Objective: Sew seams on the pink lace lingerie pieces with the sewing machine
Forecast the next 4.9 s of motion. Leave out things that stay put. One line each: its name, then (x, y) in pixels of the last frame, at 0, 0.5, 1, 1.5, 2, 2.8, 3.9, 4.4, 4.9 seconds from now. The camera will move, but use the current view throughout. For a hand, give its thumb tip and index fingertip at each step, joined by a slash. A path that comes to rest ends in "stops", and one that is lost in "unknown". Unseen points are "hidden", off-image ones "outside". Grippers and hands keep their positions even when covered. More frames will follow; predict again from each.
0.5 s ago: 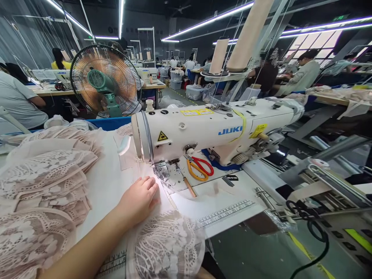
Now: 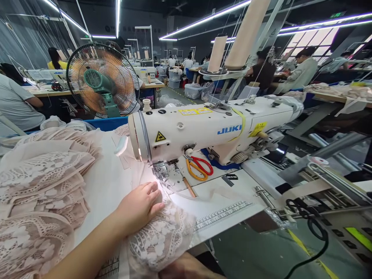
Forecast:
pink lace lingerie piece: (158, 239) (152, 233) (147, 226) (142, 222) (138, 218) (133, 217) (137, 209) (137, 206) (136, 204)
left hand: (161, 203)/(159, 203) (159, 201)/(159, 193) (158, 201)/(157, 186) (156, 195)/(156, 182) (152, 196)/(151, 179) (147, 212)/(143, 221) (153, 203)/(155, 196) (152, 192)/(154, 188) (150, 190)/(154, 183)

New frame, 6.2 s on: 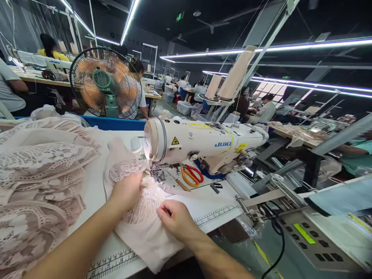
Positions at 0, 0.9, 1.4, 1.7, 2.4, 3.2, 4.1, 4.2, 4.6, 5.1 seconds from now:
pink lace lingerie piece: (139, 202) (141, 200) (142, 198) (141, 196) (145, 191) (144, 186) (142, 177) (142, 176) (138, 169) (136, 165)
left hand: (136, 184)/(138, 186) (151, 191)/(153, 185) (151, 189)/(151, 181) (151, 191)/(150, 190) (139, 195)/(139, 173) (136, 180)/(134, 163) (148, 204)/(150, 200) (147, 201)/(149, 197) (144, 191)/(147, 190) (145, 195)/(152, 199)
right hand: (158, 211)/(161, 219) (164, 209)/(162, 211) (163, 203)/(160, 205) (161, 202)/(158, 201) (155, 202)/(156, 185) (154, 204)/(156, 190) (168, 221)/(166, 213) (169, 223)/(166, 214) (165, 216)/(161, 204) (159, 209)/(157, 196)

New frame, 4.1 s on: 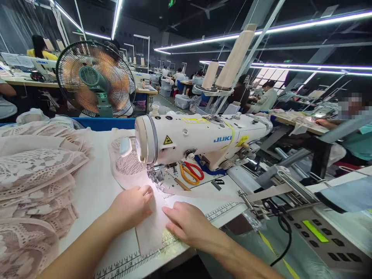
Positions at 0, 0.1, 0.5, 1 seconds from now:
pink lace lingerie piece: (138, 180) (138, 178) (133, 172) (131, 167)
left hand: (146, 208)/(147, 203) (144, 205)/(147, 200) (140, 194)/(144, 192) (142, 199)/(149, 202)
right hand: (167, 225)/(166, 216) (169, 227)/(166, 217) (163, 219)/(160, 206) (157, 212)/(155, 198)

